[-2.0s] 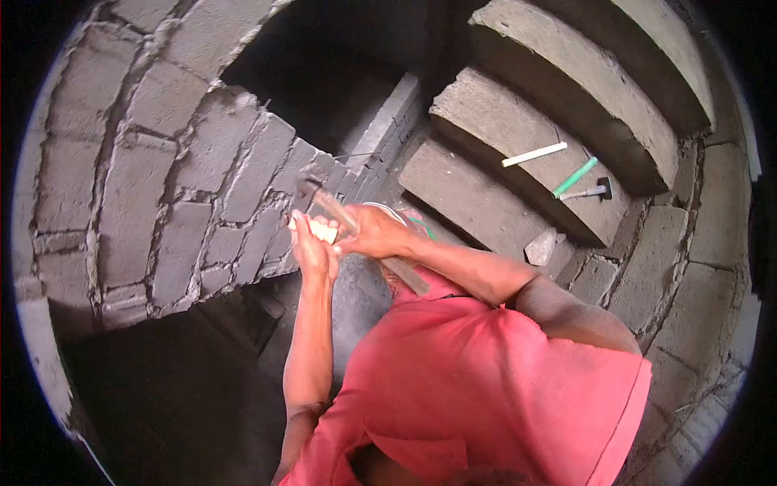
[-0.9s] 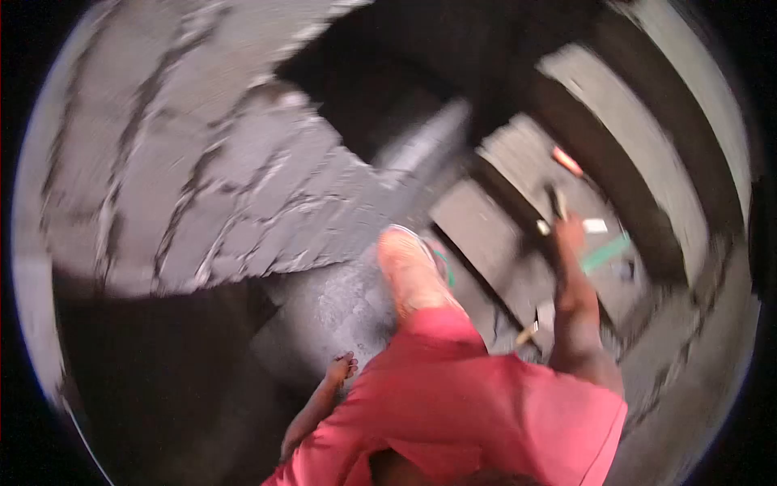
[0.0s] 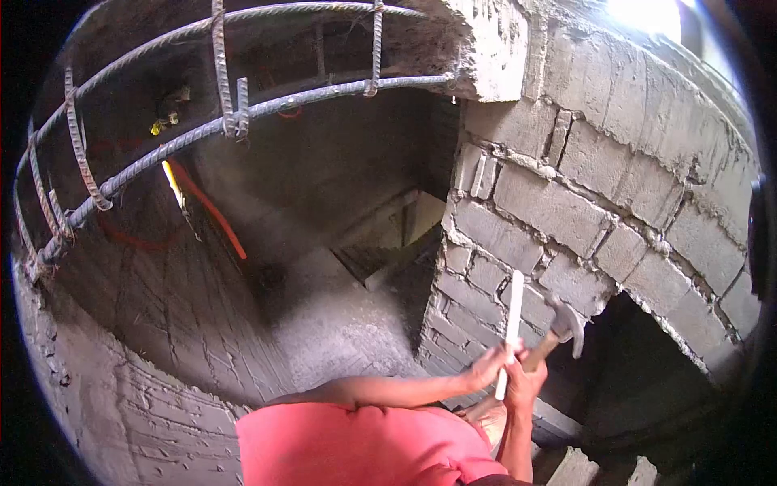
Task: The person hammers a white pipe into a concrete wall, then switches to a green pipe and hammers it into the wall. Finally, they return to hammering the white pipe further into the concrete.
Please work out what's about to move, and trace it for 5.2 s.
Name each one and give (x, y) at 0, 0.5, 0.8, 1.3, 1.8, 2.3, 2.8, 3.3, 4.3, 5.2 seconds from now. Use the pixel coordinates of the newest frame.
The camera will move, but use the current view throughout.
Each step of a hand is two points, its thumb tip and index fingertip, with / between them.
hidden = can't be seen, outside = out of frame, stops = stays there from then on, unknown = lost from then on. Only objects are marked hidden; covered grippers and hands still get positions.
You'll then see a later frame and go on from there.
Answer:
claw hammer with wooden handle: (545, 346) (485, 338) (497, 322) (564, 228) (646, 165) (586, 92) (598, 95) (580, 93) (485, 109) (573, 280)
white pipe with nail: (511, 334) (424, 253) (434, 220) (476, 112) (473, 101) (469, 99) (469, 97) (470, 96) (460, 102) (471, 158)
left hand: (509, 348)/(522, 347) (428, 276)/(423, 279) (429, 246)/(431, 253) (481, 130)/(475, 147) (481, 117)/(477, 132) (484, 106)/(481, 123) (484, 94)/(487, 109) (484, 92)/(486, 106) (471, 104)/(475, 117) (469, 183)/(461, 190)
right hand: (510, 354)/(520, 355) (467, 340)/(471, 344) (497, 326)/(491, 313) (571, 242)/(552, 207) (678, 161)/(652, 126) (590, 73)/(576, 68) (622, 65)/(594, 56) (588, 71)/(572, 68) (484, 104)/(490, 117) (553, 277)/(551, 268)

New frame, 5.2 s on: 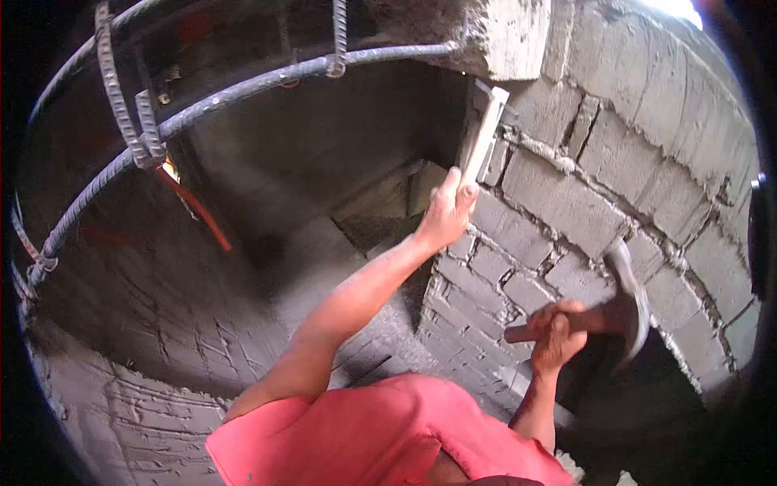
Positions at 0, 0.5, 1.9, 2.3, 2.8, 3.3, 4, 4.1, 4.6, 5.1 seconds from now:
claw hammer with wooden handle: (585, 321) (559, 233) (524, 146) (520, 132) (591, 159) (643, 219) (548, 131) (636, 162) (666, 184) (662, 186)
white pipe with nail: (478, 152) (458, 112) (449, 99) (449, 97) (453, 98) (452, 99) (453, 95) (454, 99) (448, 106) (450, 100)
left hand: (473, 183)/(464, 188) (461, 126)/(449, 135) (449, 114)/(445, 130) (453, 125)/(447, 138) (455, 113)/(447, 130) (455, 115)/(445, 130) (460, 115)/(448, 127) (459, 116)/(449, 127) (447, 121)/(449, 139) (450, 116)/(455, 143)
right hand: (563, 317)/(562, 299) (566, 244)/(539, 218) (526, 147)/(514, 155) (524, 122)/(506, 142) (603, 171)/(556, 145) (663, 264)/(622, 179) (562, 135)/(532, 139) (659, 186)/(613, 141) (716, 241)/(699, 172) (699, 209)/(656, 158)

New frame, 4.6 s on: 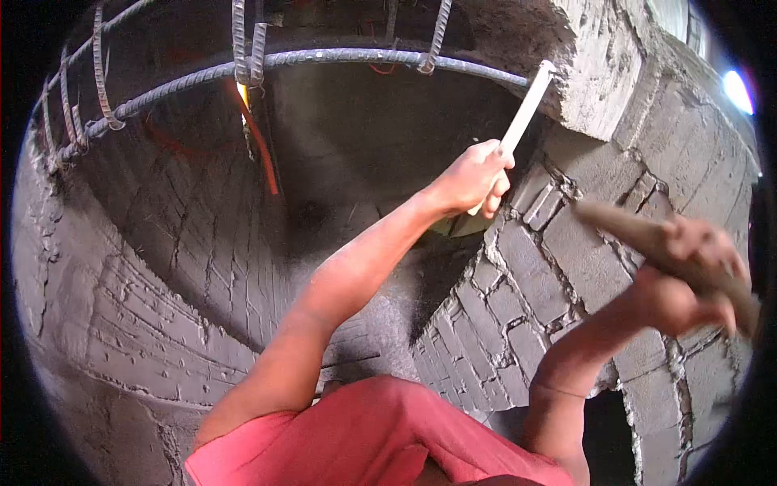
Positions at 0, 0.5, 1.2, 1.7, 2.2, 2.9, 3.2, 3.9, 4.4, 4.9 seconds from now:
claw hammer with wooden handle: (682, 261) (675, 255) (588, 288) (592, 302) (639, 294) (572, 307) (526, 328) (583, 292) (575, 218) (591, 179)
white pipe with nail: (514, 134) (517, 128) (515, 143) (538, 171) (547, 141) (451, 201) (431, 112) (462, 59) (441, 56) (454, 54)
left hand: (508, 146)/(505, 164) (512, 141)/(510, 168) (510, 165)/(504, 187) (526, 193)/(520, 190) (539, 157)/(525, 165) (452, 222)/(440, 226) (411, 130)/(413, 137) (422, 77)/(415, 85) (414, 78)/(405, 90) (425, 78)/(418, 81)
right hand: (715, 334)/(716, 257) (703, 286)/(677, 228) (584, 294)/(568, 271) (588, 314)/(576, 289) (637, 299)/(620, 259) (564, 310)/(554, 303) (527, 325)/(518, 326) (561, 304)/(572, 264) (565, 228)/(560, 207) (569, 199)/(564, 164)

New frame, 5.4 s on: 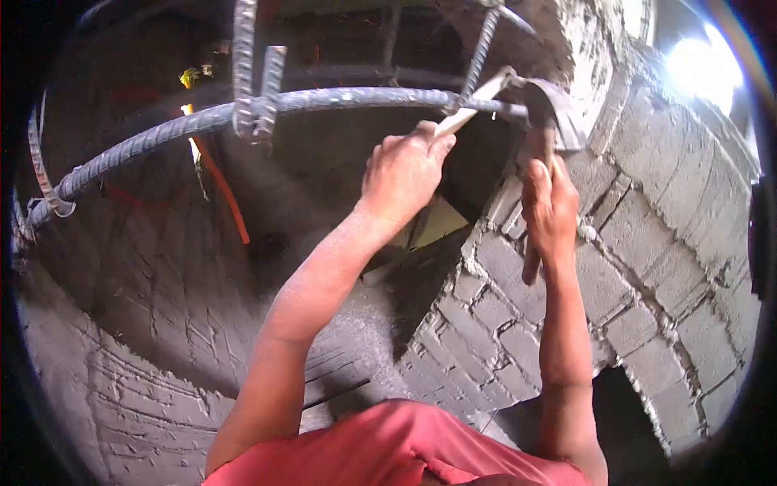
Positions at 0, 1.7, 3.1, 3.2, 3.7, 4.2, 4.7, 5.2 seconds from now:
claw hammer with wooden handle: (540, 158) (578, 172) (567, 316) (568, 320) (568, 295) (606, 258) (629, 227) (567, 146)
white pipe with nail: (459, 118) (462, 104) (521, 209) (536, 233) (523, 142) (521, 138) (530, 133) (524, 133)
left hand: (446, 137)/(429, 136) (440, 131)/(425, 128) (518, 235)/(505, 234) (520, 243)/(510, 233) (522, 162)/(518, 176) (517, 158)/(519, 185) (527, 153)/(534, 177) (527, 153)/(528, 181)
right hand: (541, 160)/(536, 167) (548, 171)/(550, 173) (560, 326)/(541, 304) (563, 330)/(546, 302) (559, 316)/(548, 285) (590, 252)/(562, 233) (602, 201)/(582, 201) (577, 184)/(570, 176)

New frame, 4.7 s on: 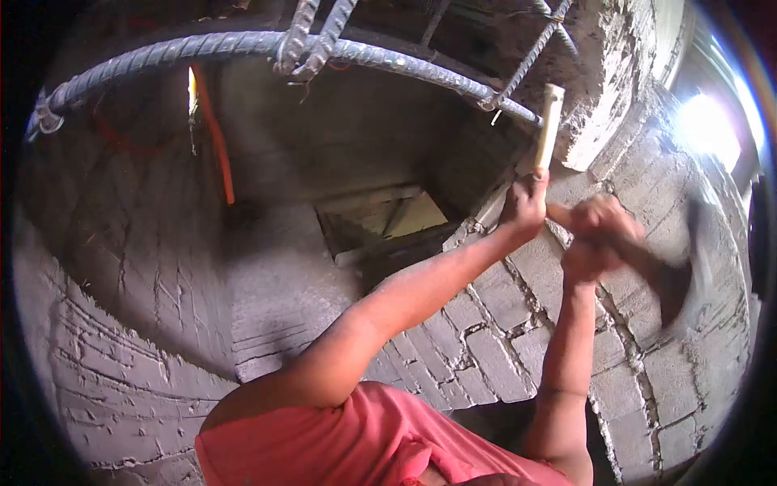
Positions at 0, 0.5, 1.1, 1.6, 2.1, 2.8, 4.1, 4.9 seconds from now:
claw hammer with wooden handle: (631, 253) (585, 166) (630, 195) (666, 217) (675, 248) (597, 165) (669, 255) (650, 289)
white pipe with nail: (545, 146) (541, 144) (541, 139) (542, 138) (543, 134) (544, 137) (549, 155) (559, 179)
left hand: (540, 164)/(540, 189) (541, 163)/(534, 191) (536, 154)/(532, 181) (537, 162)/(536, 188) (537, 154)/(537, 189) (542, 154)/(539, 189) (549, 175)/(541, 205) (556, 195)/(532, 203)
right hand: (613, 223)/(592, 220) (589, 203)/(580, 194) (624, 200)/(602, 200) (660, 225)/(629, 208) (673, 263)/(637, 223) (594, 165)/(579, 187) (674, 266)/(650, 224) (643, 300)/(622, 274)

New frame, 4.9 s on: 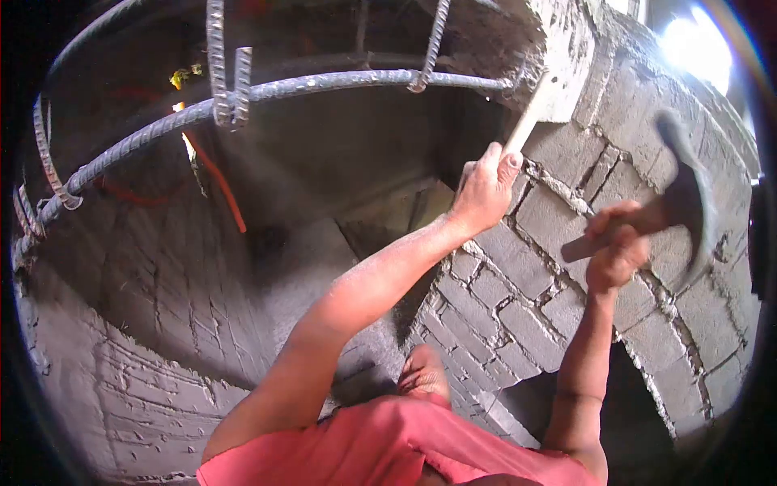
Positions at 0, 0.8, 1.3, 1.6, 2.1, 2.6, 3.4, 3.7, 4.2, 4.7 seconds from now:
claw hammer with wooden handle: (641, 222) (682, 145) (683, 117) (623, 152) (650, 284) (629, 257) (564, 172) (533, 164) (555, 150) (540, 142)
white pipe with nail: (520, 134) (546, 99) (532, 88) (519, 104) (565, 151) (493, 142) (476, 125) (491, 134) (488, 123) (489, 124)
left hand: (518, 150)/(501, 165) (559, 120)/(545, 148) (543, 98)/(528, 126) (524, 118)/(507, 131) (573, 168)/(549, 181) (501, 151)/(478, 172) (479, 134)/(457, 156) (493, 141)/(474, 161) (489, 132)/(471, 152) (494, 133)/(478, 160)
right hand: (631, 236)/(609, 214) (685, 144)/(661, 131) (684, 108)/(653, 108) (628, 147)/(605, 166) (653, 277)/(630, 282) (639, 262)/(603, 264) (558, 183)/(543, 196) (534, 196)/(533, 208) (555, 165)/(547, 188) (545, 153)/(534, 184)

